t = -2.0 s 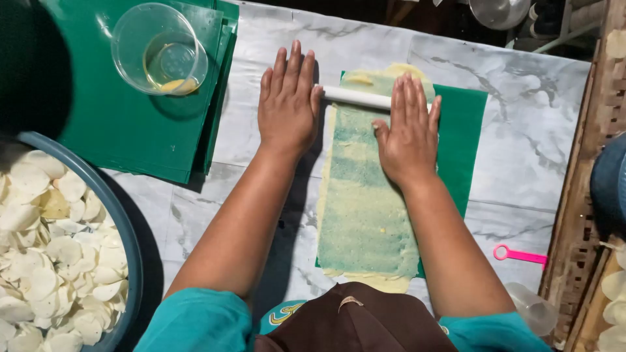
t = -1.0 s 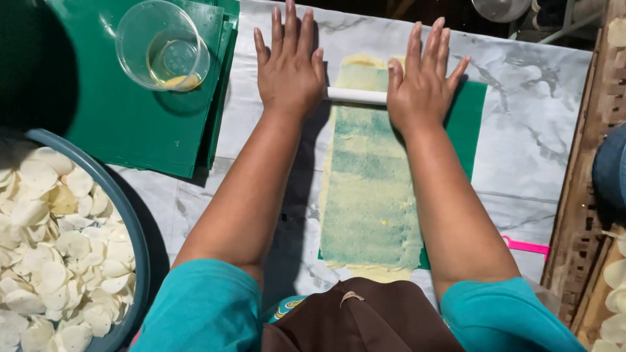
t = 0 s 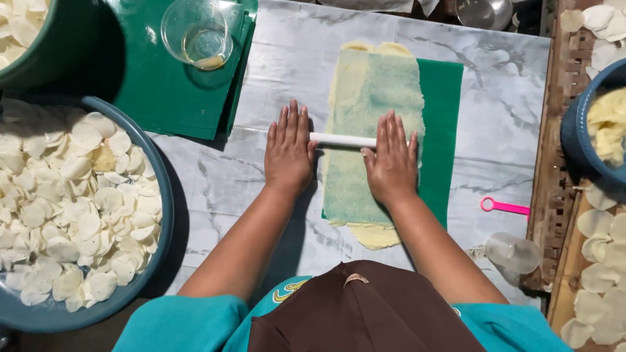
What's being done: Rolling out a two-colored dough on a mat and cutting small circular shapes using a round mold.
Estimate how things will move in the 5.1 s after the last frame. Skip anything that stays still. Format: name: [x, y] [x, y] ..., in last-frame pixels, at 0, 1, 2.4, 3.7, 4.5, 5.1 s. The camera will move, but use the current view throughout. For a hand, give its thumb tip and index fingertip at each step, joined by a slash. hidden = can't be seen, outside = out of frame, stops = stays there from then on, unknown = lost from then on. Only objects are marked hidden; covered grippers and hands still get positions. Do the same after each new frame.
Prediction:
white rolling pin: [342, 141] [346, 163] [339, 244] [312, 149] stops
pinched lump of yellow dough: hidden hidden hidden hidden [625, 128] outside
left hand: [316, 141]/[304, 109] [317, 121]/[298, 91] [299, 246]/[306, 234] [287, 190]/[284, 177] stops
right hand: [362, 150]/[381, 119] [376, 130]/[390, 106] [369, 271]/[372, 241] [625, 145]/[621, 99] [609, 143]/outside outside

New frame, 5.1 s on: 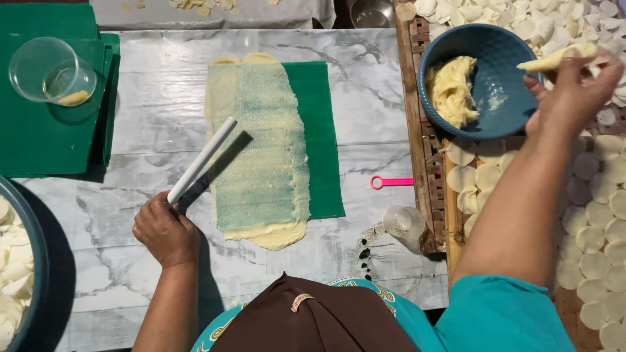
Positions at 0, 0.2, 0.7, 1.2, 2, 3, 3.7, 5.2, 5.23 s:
white rolling pin: [201, 161] [205, 159] [205, 158] [206, 160] [310, 149] [320, 141] [320, 153] [321, 142] [320, 143]
pinched lump of yellow dough: [558, 60] [455, 89] [319, 151] [313, 148] [321, 150] stops
left hand: [175, 209]/[169, 195] [179, 207]/[173, 193] [182, 205]/[173, 194] [183, 206]/[173, 195] [287, 158]/[285, 141] [296, 144]/[304, 132] [302, 152]/[300, 128] [289, 142]/[293, 136] [290, 144]/[293, 137]
right hand: [579, 53]/[600, 50] [462, 84]/[466, 71] [304, 148]/[330, 146] [322, 156]/[315, 141] [339, 168]/[332, 139] [345, 148]/[337, 128] [331, 155]/[343, 123] [362, 152]/[353, 140] [362, 155]/[352, 141]

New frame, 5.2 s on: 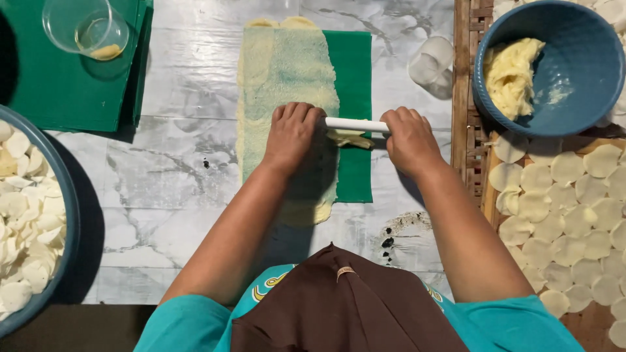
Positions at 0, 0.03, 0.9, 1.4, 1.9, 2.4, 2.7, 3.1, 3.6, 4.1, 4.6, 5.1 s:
white rolling pin: [350, 124] [350, 125] [347, 144] [346, 127] [347, 123] [345, 129] [349, 135] [347, 146] [344, 175] [348, 145] [342, 104] [353, 133]
left hand: [317, 121]/[322, 114] [318, 123]/[322, 116] [329, 140]/[324, 107] [329, 110]/[319, 87] [325, 94]/[312, 64] [319, 115]/[310, 83] [325, 101]/[312, 66] [319, 112]/[303, 80] [323, 162]/[310, 133] [312, 150]/[308, 130] [316, 65]/[299, 34] [314, 127]/[300, 98]
right hand: [394, 139]/[386, 124] [392, 142]/[384, 126] [363, 158]/[371, 137] [365, 120]/[384, 93] [373, 100]/[391, 81] [371, 121]/[387, 99] [376, 111]/[394, 85] [376, 119]/[393, 96] [363, 168]/[379, 138] [363, 158]/[373, 128] [352, 72]/[364, 42] [351, 137]/[374, 102]

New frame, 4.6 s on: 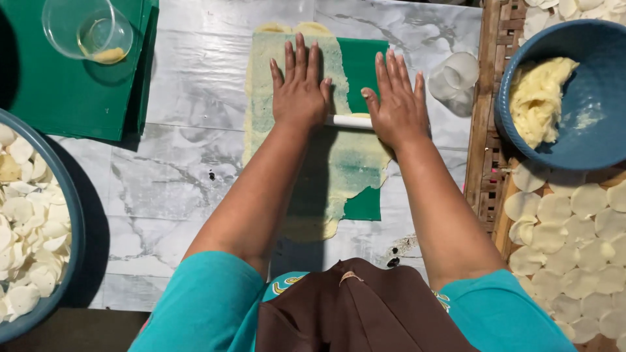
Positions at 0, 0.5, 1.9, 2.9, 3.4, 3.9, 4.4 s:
white rolling pin: [352, 121] [363, 156] [355, 207] [210, 164] [211, 165] [212, 162] [211, 167]
pink spatula: [451, 213] [451, 213] [448, 216] [259, 234] [372, 224] [412, 210] [412, 210]
yellow dough edge scrap: [310, 229] [310, 229] [310, 229] [310, 229] [310, 229] [310, 229] [271, 229]
left hand: [326, 78]/[310, 43] [321, 147]/[308, 114] [309, 211]/[315, 201] [227, 215]/[226, 202] stops
right hand: [365, 90]/[381, 56] [360, 161]/[388, 124] [414, 226]/[427, 224] [283, 230]/[282, 220] [407, 232]/[398, 225] [344, 241]/[344, 225] [274, 224]/[277, 224]

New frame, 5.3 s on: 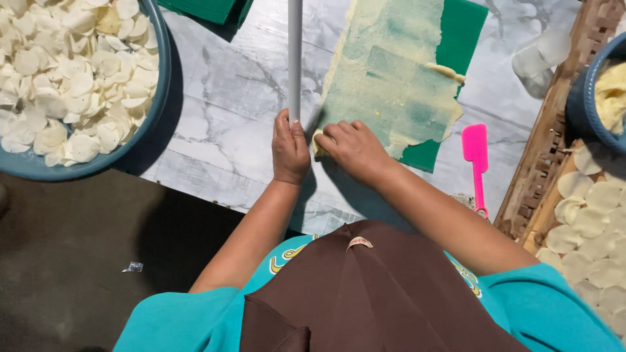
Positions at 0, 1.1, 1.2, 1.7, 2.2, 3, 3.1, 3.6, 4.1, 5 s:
white rolling pin: [294, 63] [401, 103] [410, 107] [425, 110] [425, 111] [419, 109] [417, 111] [413, 111] [409, 128] [403, 133]
pink spatula: [477, 164] [485, 146] [494, 144] [535, 135] stops
yellow dough edge scrap: [319, 143] [420, 122] [420, 122] [420, 122] [420, 122] [420, 122] [420, 122] [420, 122] hidden hidden
left hand: [297, 124]/[295, 110] [346, 113]/[350, 97] [356, 115]/[362, 97] [385, 100]/[397, 90] [396, 107]/[409, 78] [397, 90]/[399, 58] [393, 95]/[396, 63] [389, 94]/[390, 67] [395, 100]/[397, 65] [388, 104]/[383, 67]
right hand: [326, 146]/[321, 140] [468, 156]/[485, 127] [472, 166]/[475, 139] [441, 123]/[473, 99] [441, 121]/[464, 98] [441, 118]/[472, 94] [439, 121]/[470, 97] [440, 119]/[465, 99] [435, 126]/[464, 102] [431, 133]/[455, 107]

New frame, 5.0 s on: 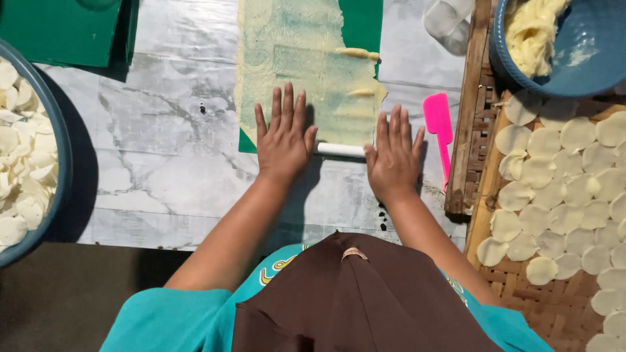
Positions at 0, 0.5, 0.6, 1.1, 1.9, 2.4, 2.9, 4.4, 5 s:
white rolling pin: [340, 150] [332, 139] [337, 128] [345, 76] [336, 115] [333, 145] [328, 157] outside outside
left hand: [318, 126]/[302, 92] [306, 139]/[311, 126] [317, 136]/[308, 103] [319, 25]/outside [312, 74]/[300, 32] [307, 132]/[297, 97] [291, 155]/[295, 141] outside outside
right hand: [368, 143]/[383, 113] [372, 154]/[374, 130] [358, 150]/[381, 113] [367, 31]/outside [376, 85]/[396, 51] [366, 142]/[371, 111] [381, 163]/[375, 146] outside outside

